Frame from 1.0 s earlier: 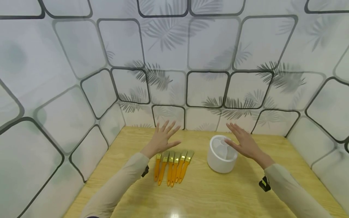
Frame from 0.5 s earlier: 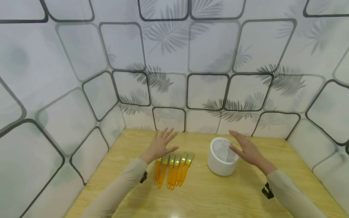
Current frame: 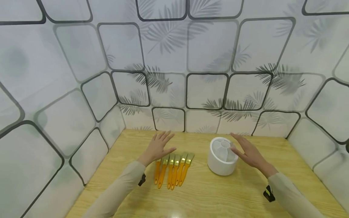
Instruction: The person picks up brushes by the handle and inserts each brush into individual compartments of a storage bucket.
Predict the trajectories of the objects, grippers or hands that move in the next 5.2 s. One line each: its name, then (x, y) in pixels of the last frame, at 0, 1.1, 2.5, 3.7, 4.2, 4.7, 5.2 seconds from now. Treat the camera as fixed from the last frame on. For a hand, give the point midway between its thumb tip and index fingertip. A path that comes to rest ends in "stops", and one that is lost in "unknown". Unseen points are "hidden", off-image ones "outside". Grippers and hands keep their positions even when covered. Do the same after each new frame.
left hand: (175, 141) (168, 147) (159, 157) (158, 165) (157, 166) stops
right hand: (231, 141) (235, 146) (234, 154) stops

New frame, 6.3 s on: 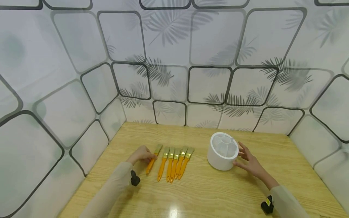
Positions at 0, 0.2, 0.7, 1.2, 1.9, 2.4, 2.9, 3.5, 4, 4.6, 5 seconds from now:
orange-handled paintbrush: (153, 160) (153, 160) (154, 158) (155, 157) (158, 154) (162, 151) (164, 147) (168, 146) (171, 145) (177, 144) (180, 144)
left hand: (154, 159) (155, 158) (155, 156) (157, 154) (159, 150) (162, 148) (164, 145) (168, 144) (171, 143) (177, 144) (179, 144)

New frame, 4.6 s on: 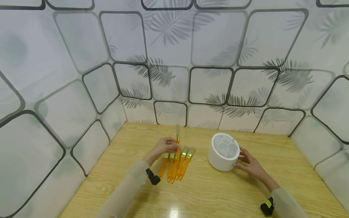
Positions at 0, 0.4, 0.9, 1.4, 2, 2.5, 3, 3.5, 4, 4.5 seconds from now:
orange-handled paintbrush: (178, 145) (181, 144) (183, 145) (185, 144) (189, 142) (191, 140) (193, 137) (197, 133) (198, 133) (201, 130)
left hand: (178, 144) (180, 144) (183, 144) (185, 143) (189, 141) (191, 139) (193, 136) (196, 133) (198, 132) (201, 130)

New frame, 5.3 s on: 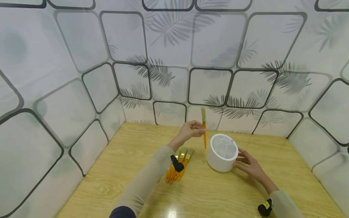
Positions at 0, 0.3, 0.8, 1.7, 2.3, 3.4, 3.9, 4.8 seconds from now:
orange-handled paintbrush: (204, 128) (206, 128) (208, 127) (212, 126) (215, 127) (219, 132) (218, 134) (218, 135)
left hand: (204, 129) (206, 128) (208, 128) (212, 128) (214, 128) (217, 133) (217, 135) (217, 136)

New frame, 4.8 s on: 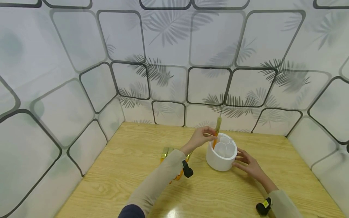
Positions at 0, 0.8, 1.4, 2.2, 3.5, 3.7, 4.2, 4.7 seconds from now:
left hand: (216, 135) (211, 134) (207, 134) (204, 136) (190, 138) (188, 138) (182, 138) (177, 139)

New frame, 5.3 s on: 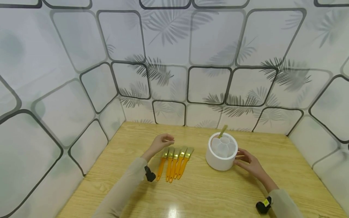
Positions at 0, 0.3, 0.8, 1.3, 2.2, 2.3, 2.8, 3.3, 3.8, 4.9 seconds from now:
left hand: (173, 140) (173, 142) (171, 143) (169, 145) (168, 151) (167, 153) (167, 156) (165, 159) (163, 161) (163, 162)

